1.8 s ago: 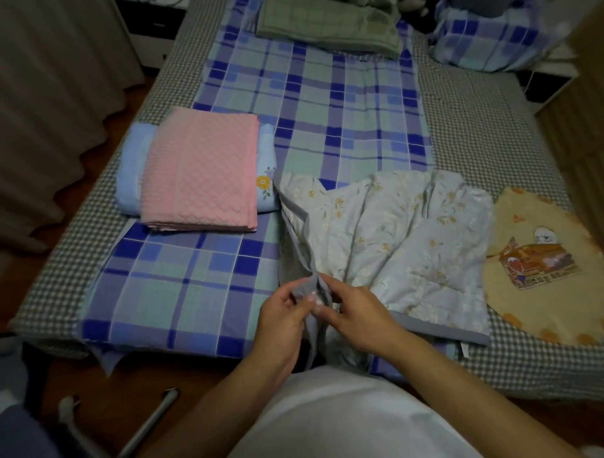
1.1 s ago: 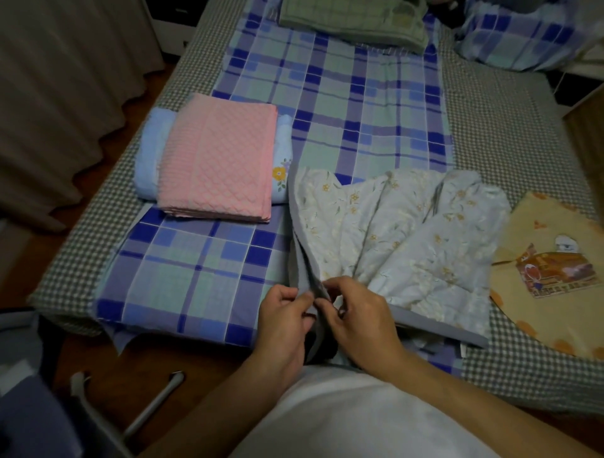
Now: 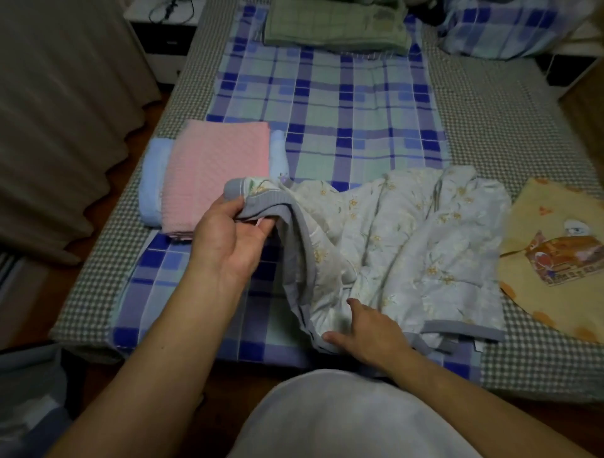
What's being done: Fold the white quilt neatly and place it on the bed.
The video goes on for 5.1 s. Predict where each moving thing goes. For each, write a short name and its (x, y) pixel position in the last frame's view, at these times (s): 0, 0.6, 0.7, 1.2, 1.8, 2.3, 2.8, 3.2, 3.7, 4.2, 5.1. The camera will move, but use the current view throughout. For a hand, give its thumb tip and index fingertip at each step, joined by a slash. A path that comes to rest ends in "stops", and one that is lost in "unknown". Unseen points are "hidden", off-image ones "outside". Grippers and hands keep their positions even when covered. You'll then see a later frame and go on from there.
white floral quilt with grey trim: (385, 253) (411, 236) (414, 230) (366, 263) (365, 269) (361, 276) outside outside (304, 229) (330, 215) (381, 224)
left hand: (251, 201)/(257, 184) (281, 4)/outside outside (206, 357)/(211, 347) (209, 359)/(208, 352) (196, 381)/(197, 385) unknown
right hand: (320, 332)/(349, 303) (328, 299)/(341, 285) (377, 288)/(377, 286) (455, 342)/(460, 324) (475, 355)/(475, 342) (463, 370)/(458, 366) outside (543, 20)/outside (376, 311)/(371, 305) (514, 280)/(515, 276) (442, 296)/(444, 278)

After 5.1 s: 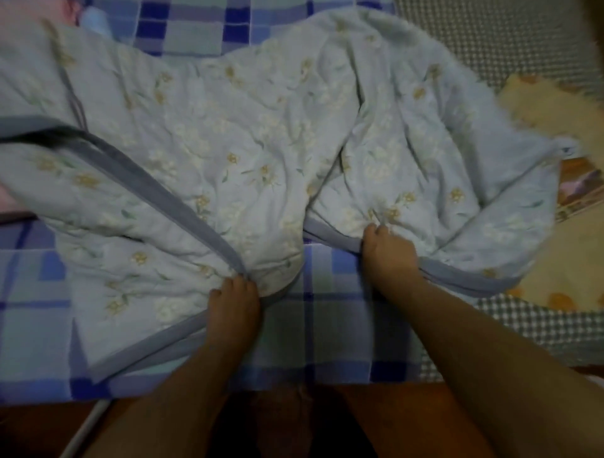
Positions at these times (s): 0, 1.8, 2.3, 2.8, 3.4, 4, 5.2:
white floral quilt with grey trim: (283, 170) (291, 235) outside outside hidden hidden hidden
left hand: (250, 321)/(244, 306) (132, 377)/(118, 394) outside outside unknown

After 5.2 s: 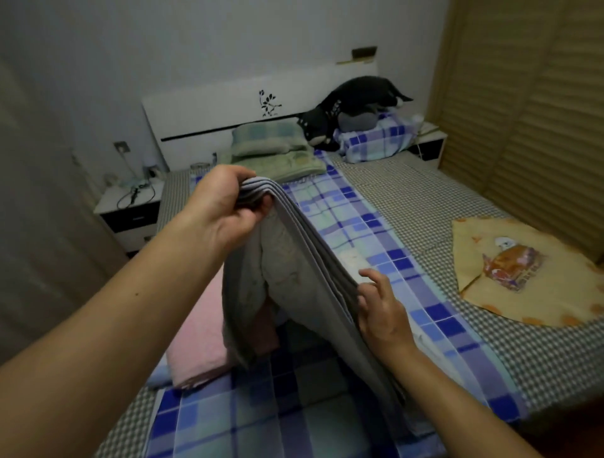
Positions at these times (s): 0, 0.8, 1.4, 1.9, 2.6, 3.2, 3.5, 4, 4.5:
white floral quilt with grey trim: (316, 297) (316, 280) (285, 283) (290, 310) (284, 316) stops
left hand: (256, 180)/(258, 177) (253, 149)/(258, 142) (156, 186)/(159, 174) (162, 212)/(165, 204) (165, 220)/(168, 213) (163, 219)/(167, 212) (166, 221)/(169, 215) stops
right hand: (358, 296)/(354, 284) (331, 324)/(340, 305) (373, 285)/(363, 272) (341, 326)/(339, 330) (337, 345)/(325, 323) (334, 349)/(332, 346) (334, 368)/(336, 358) (341, 354)/(350, 354) (340, 360)/(322, 336)

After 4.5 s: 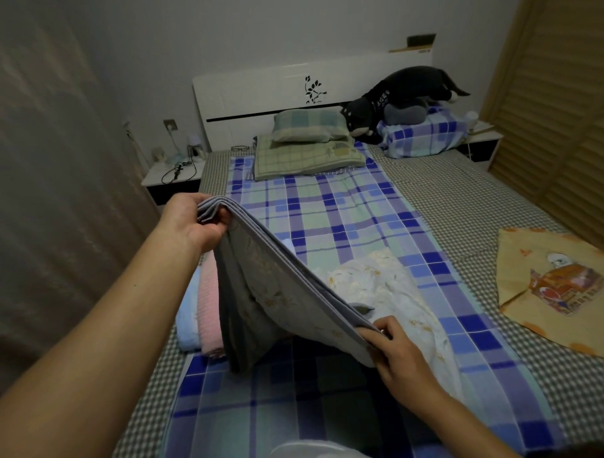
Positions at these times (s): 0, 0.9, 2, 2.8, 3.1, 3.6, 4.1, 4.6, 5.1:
white floral quilt with grey trim: (321, 304) (332, 313) (345, 329) (433, 321) (424, 305) (482, 264) (551, 197) (433, 206) (481, 107)
left hand: (216, 201)/(219, 195) (218, 200)/(222, 195) (282, 327)/(295, 317) (417, 234)/(396, 250) (432, 190)/(415, 197) (353, 156)/(328, 166) outside (293, 52)/(273, 65) (342, 143)/(337, 159)
right hand: (370, 355)/(354, 329) (344, 371)/(348, 377) (359, 370)/(349, 365) (419, 439)/(443, 395) (442, 396)/(454, 378) outside outside outside outside

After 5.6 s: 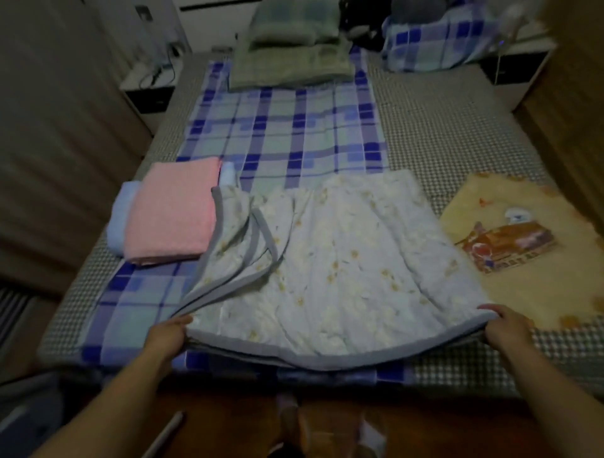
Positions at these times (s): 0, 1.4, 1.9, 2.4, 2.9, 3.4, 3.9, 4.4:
white floral quilt with grey trim: (335, 274) (344, 328) (320, 136) (339, 247) (341, 310) (271, 304) (245, 312) (237, 317)
left hand: (183, 334)/(195, 324) (212, 447)/(220, 440) outside (122, 293)/(119, 295) (183, 421)/(199, 399) (258, 400)/(268, 393) (239, 397)/(210, 367) (215, 390)/(221, 381)
right hand: (496, 332)/(478, 317) (507, 372)/(498, 373) outside (562, 250)/(557, 243) (523, 333)/(520, 333) (241, 389)/(244, 384) (242, 381)/(239, 378) (226, 406)/(225, 384)

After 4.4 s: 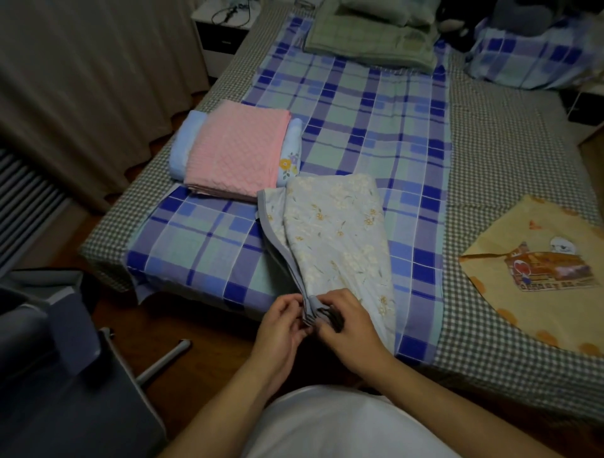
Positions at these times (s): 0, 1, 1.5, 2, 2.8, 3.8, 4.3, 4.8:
white floral quilt with grey trim: (335, 250) (335, 247) (358, 246) (377, 251) (349, 228) (390, 48) outside (405, 160)
left hand: (302, 307)/(308, 301) (315, 294)/(306, 292) (328, 256)/(332, 237) (366, 186)/(369, 183) (300, 167)/(300, 162) outside outside (285, 194)/(294, 185)
right hand: (315, 320)/(313, 303) (323, 320)/(308, 300) (382, 368)/(391, 356) (390, 362)/(401, 338) (427, 319)/(425, 318) outside unknown

